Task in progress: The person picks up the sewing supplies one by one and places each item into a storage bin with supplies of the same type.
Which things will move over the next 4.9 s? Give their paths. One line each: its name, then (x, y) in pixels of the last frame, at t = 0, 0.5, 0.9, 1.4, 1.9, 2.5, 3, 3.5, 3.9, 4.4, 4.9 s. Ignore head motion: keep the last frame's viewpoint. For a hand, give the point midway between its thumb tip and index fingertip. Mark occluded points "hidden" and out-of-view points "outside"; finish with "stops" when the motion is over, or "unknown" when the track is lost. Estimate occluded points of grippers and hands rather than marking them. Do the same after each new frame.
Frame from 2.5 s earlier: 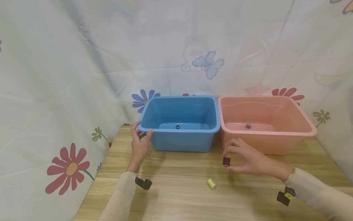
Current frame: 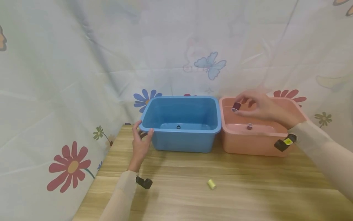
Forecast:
dark maroon thread spool: (236, 107) (236, 99) (238, 96) (238, 95) (240, 95) (231, 126) hidden hidden hidden hidden hidden
right hand: (230, 109) (228, 101) (231, 98) (231, 97) (233, 97) (232, 97) (233, 96) (233, 95) (232, 100) (232, 111) (224, 118)

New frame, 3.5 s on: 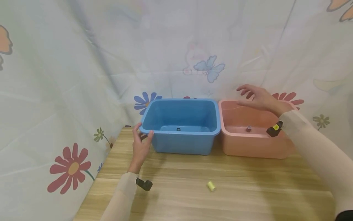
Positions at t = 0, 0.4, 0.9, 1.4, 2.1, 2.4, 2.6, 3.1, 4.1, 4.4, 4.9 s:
right hand: (232, 98) (230, 102) (230, 113) (223, 120) (217, 138) (214, 145) (212, 151) (206, 169) (205, 179) (206, 181) (208, 182)

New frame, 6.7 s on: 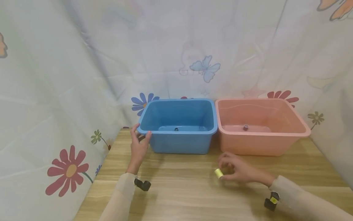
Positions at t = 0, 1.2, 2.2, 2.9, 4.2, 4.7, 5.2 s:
yellow thread spool: (219, 173) (226, 156) (233, 137) (239, 120) (247, 102) (252, 97) (255, 97)
right hand: (216, 172) (222, 156) (230, 137) (235, 122) (243, 104) (246, 100) (249, 99)

